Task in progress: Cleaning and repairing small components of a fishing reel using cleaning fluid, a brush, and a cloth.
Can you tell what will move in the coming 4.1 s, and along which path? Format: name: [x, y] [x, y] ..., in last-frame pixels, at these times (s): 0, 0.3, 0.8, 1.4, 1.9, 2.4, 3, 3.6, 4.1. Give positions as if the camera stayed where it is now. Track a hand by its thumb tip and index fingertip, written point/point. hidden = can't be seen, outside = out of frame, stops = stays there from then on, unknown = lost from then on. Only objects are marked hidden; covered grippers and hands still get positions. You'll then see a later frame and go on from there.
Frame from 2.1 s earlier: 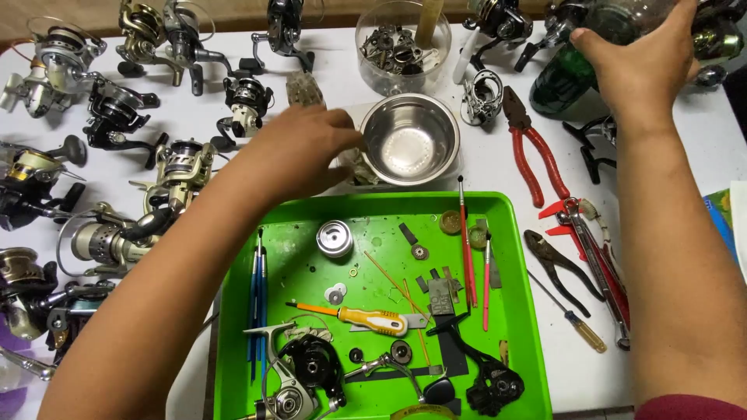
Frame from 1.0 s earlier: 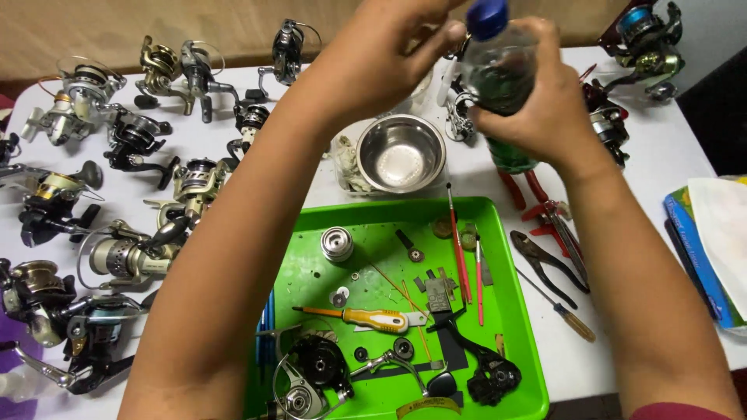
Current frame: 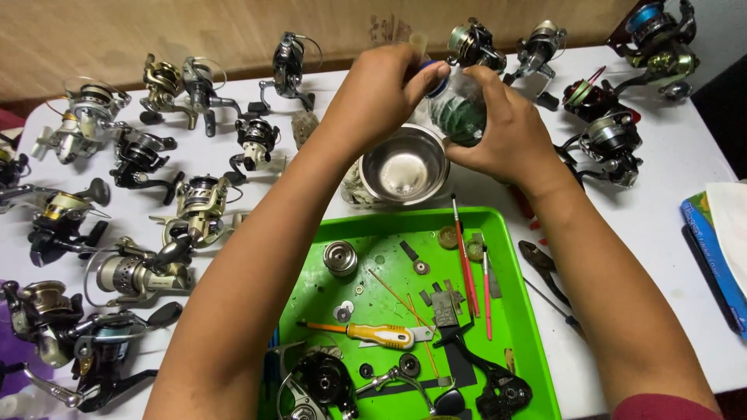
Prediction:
clear plastic bottle of green fluid: [465, 117] [460, 120] [460, 122] [469, 134] [478, 148] stops
blue bottle cap: [434, 79] [428, 84] [423, 72] [394, 87] [358, 137] [364, 140] stops
left hand: [446, 68]/[413, 79] [440, 65]/[410, 80] [464, 58]/[437, 63] [415, 91]/[399, 98] [366, 151]/[369, 121] [373, 157]/[376, 128] [373, 161]/[379, 132] stops
right hand: [446, 147]/[467, 73] [444, 152]/[459, 77] [449, 153]/[460, 77] [463, 169]/[458, 96] [470, 177]/[458, 114] [479, 186]/[457, 125] stops

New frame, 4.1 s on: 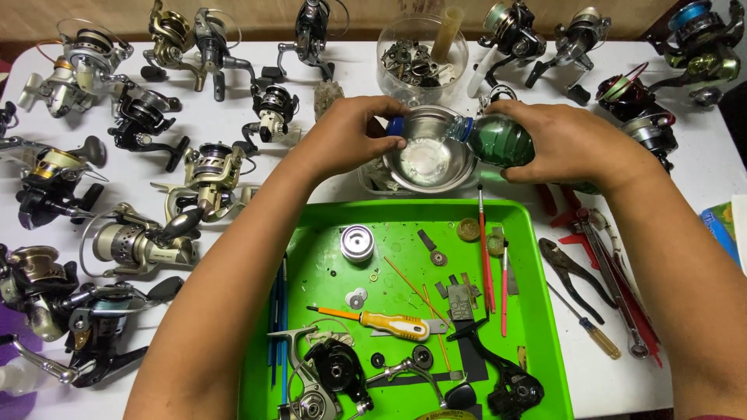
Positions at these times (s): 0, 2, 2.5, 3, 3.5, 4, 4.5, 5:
clear plastic bottle of green fluid: [509, 144] [454, 82] [454, 145] [661, 48] [611, 74] [602, 86] stops
blue bottle cap: [396, 126] hidden outside hidden hidden hidden hidden hidden
left hand: [402, 145]/[409, 116] outside outside [390, 89]/[402, 56] [364, 151]/[376, 132] [352, 160]/[366, 138] [336, 149]/[349, 134] [331, 152]/[344, 139]
right hand: [510, 178]/[489, 112] [389, 98]/outside [412, 157]/[406, 31] [612, 10]/outside [582, 49]/[675, 9] [668, 41]/outside [451, 264]/[443, 258] [450, 264]/[455, 266]

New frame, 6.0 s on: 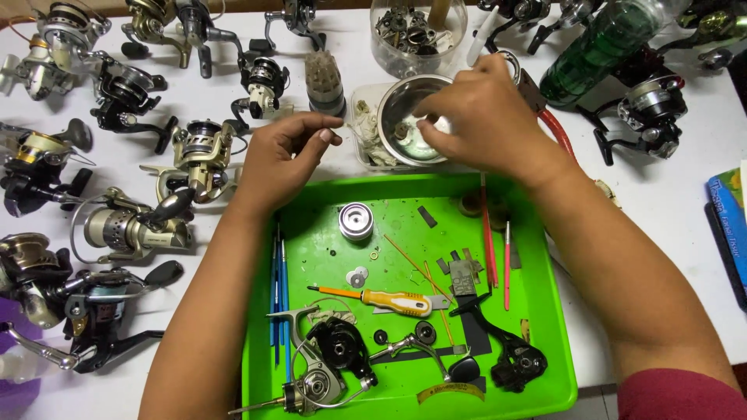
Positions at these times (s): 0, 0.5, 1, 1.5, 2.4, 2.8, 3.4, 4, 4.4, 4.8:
long red paintbrush: [486, 228] [486, 228] [487, 222] [525, 105] [495, 63] [461, 43] [458, 42] [451, 33] [460, 44] [435, 30]
short pink paintbrush: [494, 259] [494, 259] [494, 259] [494, 259] [494, 259] [494, 259] [492, 246] [552, 124] [510, 132] [477, 138]
left hand: [330, 134]/[339, 122] [341, 134]/[351, 118] [398, 109]/[405, 110] [402, 129]/[407, 125] [457, 106]/[452, 100] [447, 87]/[444, 79] [442, 90]/[442, 83] [437, 85]/[435, 82] [434, 99]/[434, 92] [420, 84]/[423, 74]
right hand: [419, 124]/[418, 114] [498, 153]/[497, 146] [497, 216]/[484, 217] [479, 108]/[472, 104] [453, 88]/[464, 93] [498, 188]/[504, 188] [488, 195]/[493, 199] [584, 50]/[573, 65] [451, 56]/[446, 60] [438, 97]/[440, 82]

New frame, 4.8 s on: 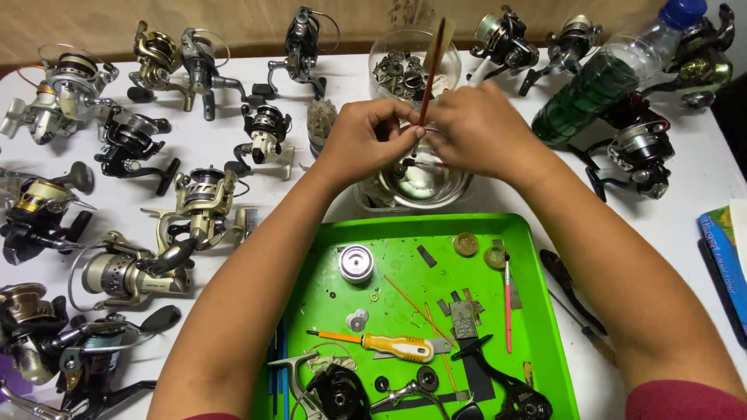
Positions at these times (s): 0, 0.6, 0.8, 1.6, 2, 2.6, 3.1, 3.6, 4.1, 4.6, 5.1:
long red paintbrush: [430, 87] [462, 147] [464, 147] [466, 145] [465, 150] [471, 152] [470, 156] [477, 157] [486, 169] stops
short pink paintbrush: [473, 191] [439, 190] [445, 170] [450, 156] [454, 160] [464, 158] [467, 164] [465, 168] [466, 167] [457, 166] [454, 164]
left hand: [417, 133]/[419, 124] [404, 159]/[404, 152] [404, 163]/[398, 154] [396, 161]/[393, 158] [411, 171]/[401, 170] [400, 171]/[395, 162] [402, 169]/[394, 167] [413, 151]/[419, 142] [411, 161]/[421, 146] [413, 167]/[420, 151] [413, 168]/[419, 151]
right hand: [433, 141]/[435, 127] [451, 146]/[451, 150] [454, 158]/[454, 157] [458, 151]/[455, 146] [457, 154]/[454, 154] [456, 156]/[457, 157] [452, 160]/[453, 156] [452, 165]/[456, 161] [451, 163]/[460, 165] [451, 160]/[460, 158] [447, 167]/[454, 163]

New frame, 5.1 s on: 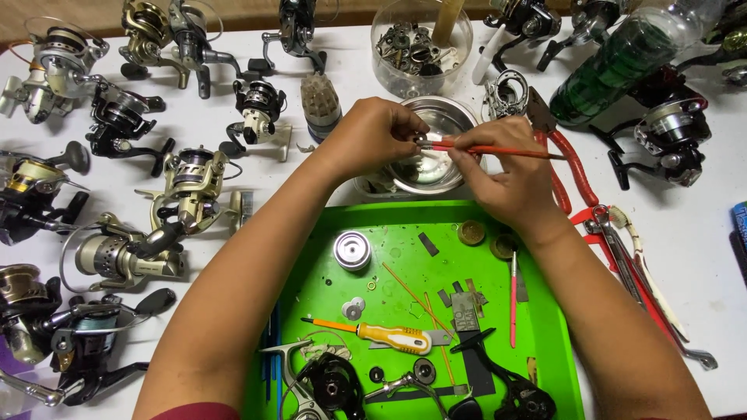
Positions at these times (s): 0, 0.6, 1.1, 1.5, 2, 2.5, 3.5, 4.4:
right hand: [450, 150]/[458, 145] [450, 148]/[457, 144] [448, 145]/[456, 140] [453, 144]/[459, 138] [461, 138]/[467, 133] [456, 142]/[465, 137] [454, 150]/[457, 145] [452, 145]/[453, 136]

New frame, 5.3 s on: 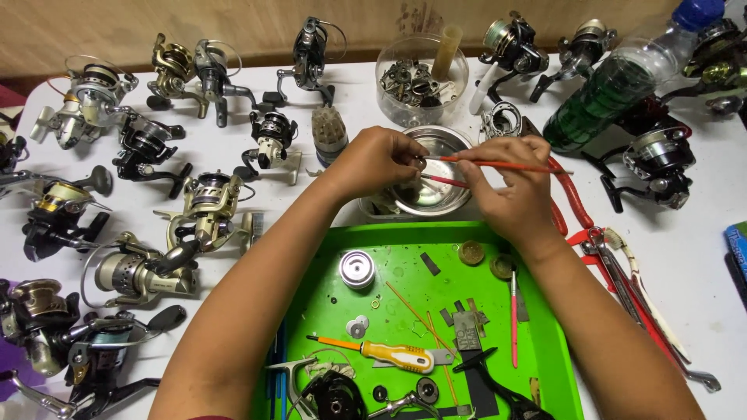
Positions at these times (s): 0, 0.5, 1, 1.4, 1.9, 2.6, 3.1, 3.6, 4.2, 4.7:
long red paintbrush: [498, 165] [491, 174] [498, 163] [493, 167] [494, 170] [501, 168] [473, 174] [499, 165] [508, 168] [508, 169]
left hand: [417, 176]/[423, 156] [415, 176]/[422, 157] [416, 174]/[422, 157] [415, 175]/[422, 158] [415, 175]/[423, 158] [416, 172]/[427, 157] [414, 161]/[423, 148] [416, 162]/[422, 148] stops
right hand: [459, 163]/[459, 154] [448, 173]/[451, 164] [460, 160]/[460, 152] [457, 162]/[458, 155] [454, 168]/[455, 164] [458, 164]/[459, 159] [443, 185]/[447, 181] [465, 164]/[463, 162] [465, 159]/[464, 154] [466, 160]/[465, 155]

